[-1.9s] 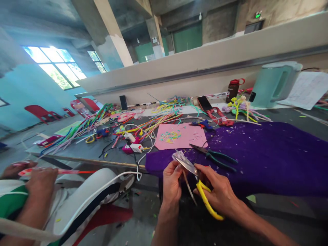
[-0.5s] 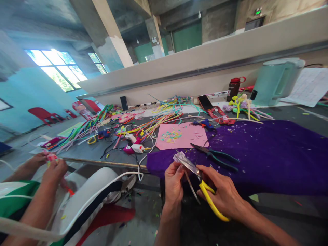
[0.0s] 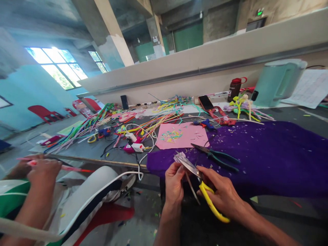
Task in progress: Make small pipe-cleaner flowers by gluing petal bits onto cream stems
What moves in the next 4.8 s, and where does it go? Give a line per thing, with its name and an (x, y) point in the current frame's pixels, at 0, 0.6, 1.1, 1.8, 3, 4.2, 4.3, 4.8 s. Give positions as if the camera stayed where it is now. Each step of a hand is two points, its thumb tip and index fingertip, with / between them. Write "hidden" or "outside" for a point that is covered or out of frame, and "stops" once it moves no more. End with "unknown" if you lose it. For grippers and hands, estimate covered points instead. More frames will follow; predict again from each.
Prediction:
lilac pipe-cleaner flower on cream stem: (179, 159) (177, 159) (175, 159) (175, 161) (175, 161) (164, 162) (164, 164) (169, 164)
scissors with yellow and red handles: (202, 184) (201, 184) (201, 185) (202, 187) (202, 186) (190, 168) (186, 168) (185, 164)
left hand: (186, 167)/(185, 165) (184, 166)/(183, 165) (181, 166)/(179, 165) (180, 167)/(181, 168) (181, 168)/(180, 167) (169, 168)/(171, 165) (169, 168)/(171, 166) (172, 171)/(173, 166)
right hand: (204, 188)/(198, 170) (203, 188)/(198, 170) (203, 189)/(197, 171) (203, 193)/(197, 172) (201, 192)/(196, 172) (181, 181)/(183, 163) (177, 179)/(179, 162) (174, 174)/(177, 158)

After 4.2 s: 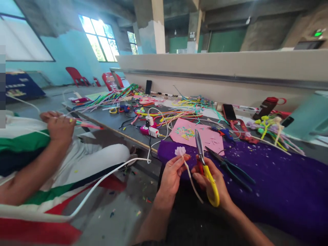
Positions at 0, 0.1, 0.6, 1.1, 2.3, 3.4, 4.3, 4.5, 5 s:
lilac pipe-cleaner flower on cream stem: (181, 152) (180, 154) (185, 155) (184, 158) (175, 159) (175, 162) stops
scissors with yellow and red handles: (204, 167) (201, 166) (201, 162) (198, 164) (200, 188) stops
left hand: (185, 159)/(186, 157) (184, 160)/(186, 159) (186, 163)/(187, 159) (188, 165)/(187, 160) (178, 164)/(180, 165) (181, 167)/(182, 168) (181, 167)/(182, 169) stops
right hand: (194, 176)/(198, 160) (190, 172)/(194, 158) (188, 166)/(192, 153) (186, 169)/(190, 156) (196, 193)/(195, 173) stops

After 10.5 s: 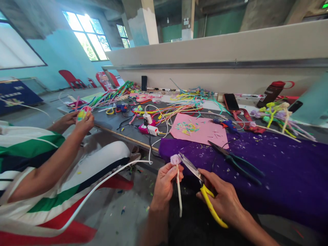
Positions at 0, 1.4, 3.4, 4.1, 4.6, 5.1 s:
lilac pipe-cleaner flower on cream stem: (176, 161) (175, 160) (166, 158) (171, 161) (174, 163) (173, 164)
scissors with yellow and red handles: (203, 187) (202, 188) (308, 167) (304, 171) stops
green-handled needle-nose pliers: (231, 158) (231, 158) (231, 158) (230, 157) (245, 154) (232, 184)
left hand: (178, 166)/(181, 169) (176, 167)/(180, 169) (175, 164)/(171, 163) (175, 167)/(176, 168) stops
right hand: (202, 193)/(199, 171) (200, 191)/(197, 172) (302, 162)/(292, 151) (242, 163)/(237, 155) (249, 158)/(247, 157) (224, 191)/(225, 189)

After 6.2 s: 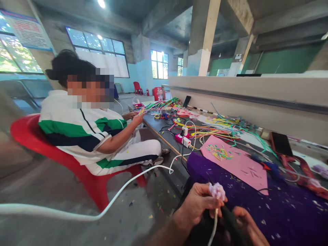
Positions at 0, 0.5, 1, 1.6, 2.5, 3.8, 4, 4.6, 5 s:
lilac pipe-cleaner flower on cream stem: (217, 193) (224, 198) (224, 187) (248, 181) (262, 206) (238, 183) (236, 185) (231, 185) (232, 188)
green-handled needle-nose pliers: hidden hidden hidden (296, 241) (287, 204) (283, 240) (280, 243) (264, 244) (264, 245)
left hand: (223, 204)/(226, 204) (228, 211)/(229, 206) (229, 196)/(228, 195) (253, 192)/(246, 191) (255, 205)/(255, 205) (238, 189)/(233, 187) (236, 190)/(232, 188) (228, 188)/(228, 186) (227, 188)/(228, 188)

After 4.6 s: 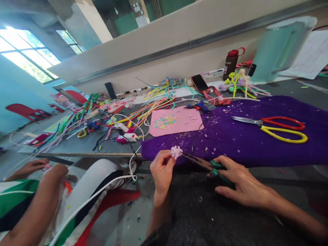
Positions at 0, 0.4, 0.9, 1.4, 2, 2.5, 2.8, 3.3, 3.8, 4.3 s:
green-handled needle-nose pliers: (212, 167) (213, 168) (213, 168) (215, 171) (219, 174) (217, 172) (216, 170) (214, 170) stops
right hand: (218, 190)/(213, 182) (219, 190)/(215, 182) (218, 189)/(215, 181) (221, 192)/(220, 188) (237, 193)/(231, 199) (230, 197)/(229, 197) (225, 193)/(225, 194) (223, 191)/(223, 191) (220, 190)/(221, 189) (218, 192)/(215, 187)

